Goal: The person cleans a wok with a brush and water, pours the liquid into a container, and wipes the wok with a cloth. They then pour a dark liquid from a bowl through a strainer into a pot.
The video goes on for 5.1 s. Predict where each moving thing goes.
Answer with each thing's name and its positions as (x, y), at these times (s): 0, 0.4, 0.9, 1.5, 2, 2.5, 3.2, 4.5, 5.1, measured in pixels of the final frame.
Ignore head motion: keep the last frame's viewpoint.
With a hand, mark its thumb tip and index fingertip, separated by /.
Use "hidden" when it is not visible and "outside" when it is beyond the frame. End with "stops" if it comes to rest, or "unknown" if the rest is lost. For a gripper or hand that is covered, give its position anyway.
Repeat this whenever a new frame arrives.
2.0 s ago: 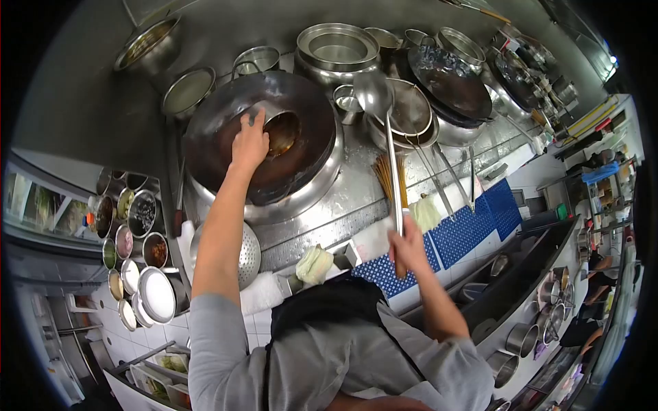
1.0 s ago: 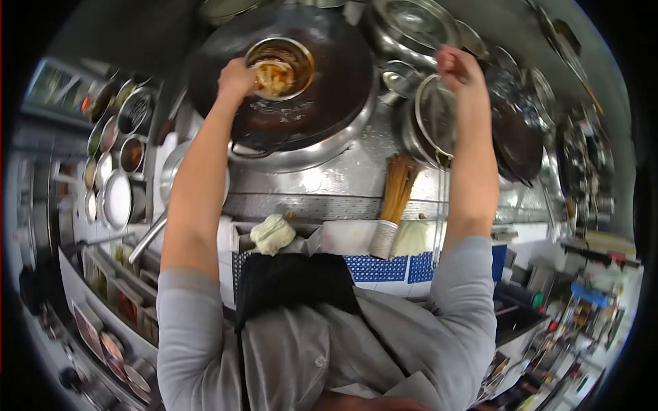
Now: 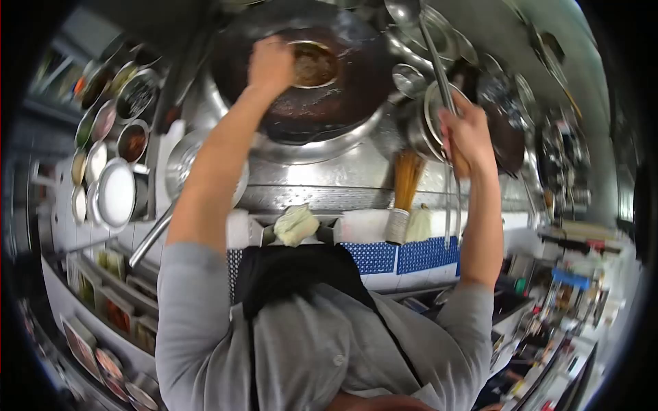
small stainless steel pot: (311, 65) (310, 64) (301, 58) (304, 57) (312, 56) (296, 56) (302, 52) (302, 53) (304, 62)
long steel ladle with wooden handle: (437, 67) (435, 45) (430, 58) (454, 58) (446, 49) (415, 87) (446, 53) (441, 71) (448, 52)
left hand: (286, 58)/(283, 51) (290, 74)/(286, 70) (294, 71)/(277, 63) (286, 91)/(280, 79) (291, 84)/(286, 85) (286, 68)/(262, 65) (273, 82)/(265, 70) (279, 76)/(280, 54) (247, 73)/(248, 75)
right hand: (441, 113)/(438, 93) (440, 50)/(443, 55) (475, 91)/(437, 77) (459, 93)/(455, 78) (462, 57)/(464, 62) (463, 122)/(430, 113) (444, 75)/(444, 79) (439, 103)/(442, 88) (467, 57)/(453, 52)

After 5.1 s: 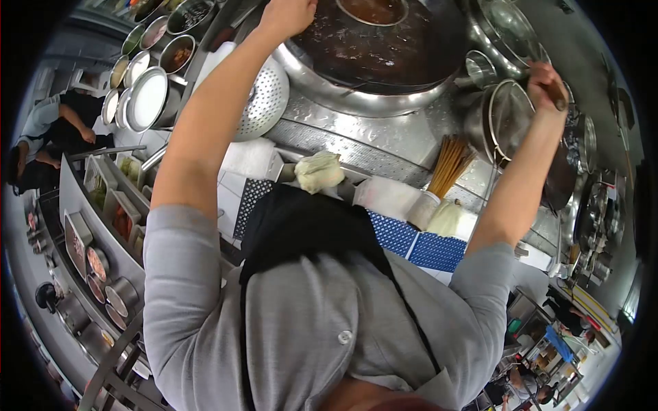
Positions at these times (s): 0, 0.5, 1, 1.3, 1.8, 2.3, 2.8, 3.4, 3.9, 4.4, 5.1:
small stainless steel pot: (372, 8) (365, 15) (361, 9) (368, 7) (375, 3) (366, 3) (359, 1) (368, 8) (372, 9) (370, 4) (363, 8)
long steel ladle with wooden handle: (528, 53) (448, 71) (441, 159) (412, 186) (412, 179) stops
bamboo wok brush: (441, 180) (441, 180) (441, 180) (441, 180) (446, 180) (487, 123) (419, 14) (418, 24) (439, 41) (464, 42) (382, 23)
left hand: (308, 4)/(309, 7) (339, 24)/(338, 18) (342, 35)/(351, 25) (339, 18)/(346, 12) (356, 13)/(349, 15) (346, 8)/(340, 5) (331, 1)/outside outside (339, 0)/outside (339, 0)/outside outside
right hand: (546, 65)/(534, 56) (482, 84)/(441, 64) (391, 218)/(424, 201) (371, 230)/(395, 221) (421, 206)/(444, 200) (469, 175)/(503, 144) (439, 33)/(427, 10) (434, 53)/(431, 26) (457, 72)/(457, 46) (478, 79)/(479, 56) (400, 30)/(393, 18)

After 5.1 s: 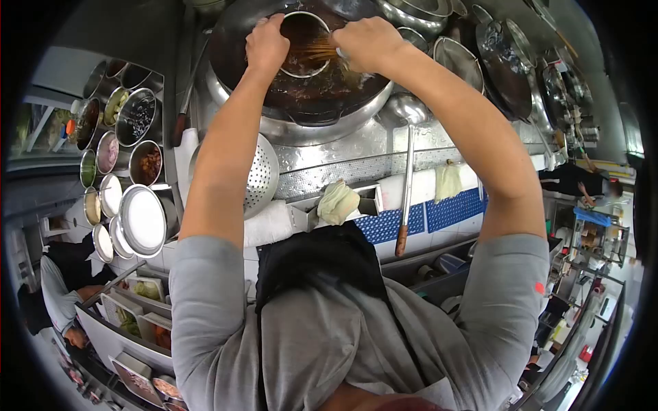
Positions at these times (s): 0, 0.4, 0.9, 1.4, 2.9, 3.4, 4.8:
small stainless steel pot: (302, 44) (312, 38) (321, 41) (311, 41) (311, 36) (313, 32) (321, 36)
bamboo wok brush: (325, 50) (334, 69) (344, 63) (340, 70) (344, 65) (346, 78) (358, 54)
left hand: (276, 32)/(282, 13) (292, 28)/(297, 12) (294, 33)/(292, 17) (285, 35)/(285, 15) (305, 43)/(320, 17) (302, 48)/(309, 23) (309, 38)/(326, 16)
right hand: (352, 54)/(340, 45) (346, 85)/(341, 64) (366, 77)/(355, 62) (363, 84)/(358, 68) (363, 85)/(359, 75) (355, 87)/(351, 74) (366, 82)/(362, 72)

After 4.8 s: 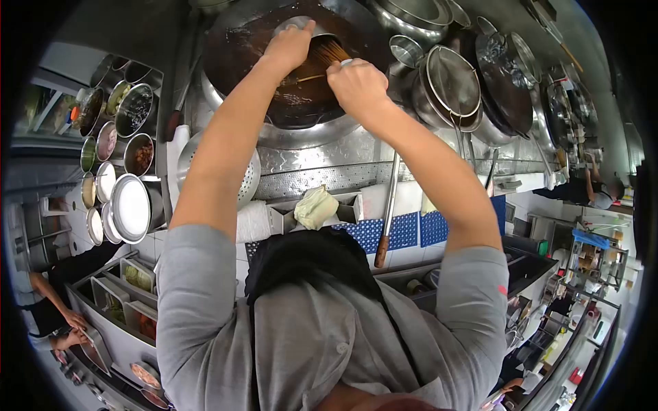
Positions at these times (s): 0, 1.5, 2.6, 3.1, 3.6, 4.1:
bamboo wok brush: (338, 59) (310, 77) (321, 63) (316, 74) (320, 77) (348, 52)
left hand: (297, 42)/(315, 21) (298, 44)/(322, 29) (301, 41)/(322, 24) (299, 45)/(318, 25) (290, 54)/(302, 32) (274, 37)/(276, 33)
right hand: (346, 87)/(343, 76) (320, 87)/(321, 78) (329, 90)/(330, 83) (328, 86)/(330, 75) (327, 87)/(330, 72) (390, 73)/(387, 69)

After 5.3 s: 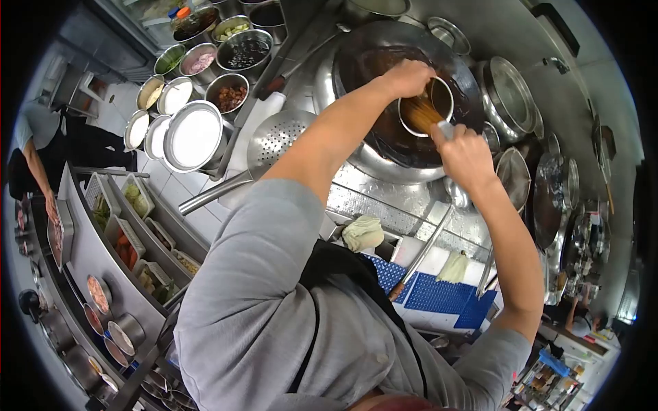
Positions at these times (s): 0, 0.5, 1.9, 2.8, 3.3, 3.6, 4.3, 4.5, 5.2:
small stainless steel pot: (426, 105) (413, 95) (415, 66) (422, 94) (428, 93) (426, 74) (461, 100) (414, 108) (279, 150)
bamboo wok brush: (434, 122) (421, 122) (470, 161) (440, 113) (430, 124) (439, 141) (476, 213) (468, 228) (457, 246)
left hand: (424, 81)/(430, 77) (403, 73)/(403, 58) (423, 68)/(438, 63) (407, 86)/(416, 66) (421, 90)/(440, 83) (408, 78)/(442, 78) (454, 81)/(489, 95) (434, 86)/(475, 99) (261, 159)/(259, 144)
right hand: (445, 145)/(439, 129) (443, 161)/(440, 139) (484, 204)/(488, 195) (449, 143)/(454, 134) (439, 145)/(438, 138) (451, 176)/(461, 155) (466, 252)/(484, 244) (456, 263)/(473, 258) (435, 275)/(450, 270)

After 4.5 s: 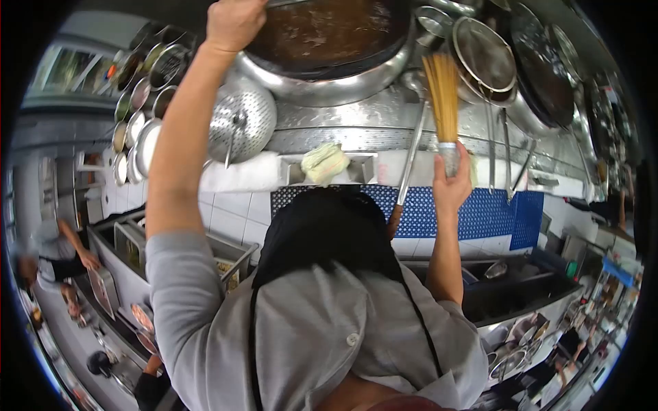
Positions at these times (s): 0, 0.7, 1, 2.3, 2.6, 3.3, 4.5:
small stainless steel pot: (269, 21) (209, 124) (224, 122) stops
long steel ladle with wooden handle: (412, 150) (412, 150) (413, 152) outside outside outside outside
bamboo wok brush: (445, 115) (447, 142) stops
crumpled pale yellow cloth: (325, 163) (325, 163) (325, 163) (293, 92) (298, 78) (301, 74) (271, 93)
large black wok: (324, 26) (324, 26) (324, 26) (324, 26) (324, 26) (324, 15) (310, 17)
left hand: outside (200, 138)/(195, 128) (197, 127)/(183, 123) (278, 73)/(297, 79) (296, 61)/(299, 63) (297, 60)/(302, 61) (272, 80)/(275, 80)
right hand: (440, 157)/(460, 143) (428, 183)/(442, 170) (388, 198)/(405, 180) (421, 21)/(417, 13) outside outside outside

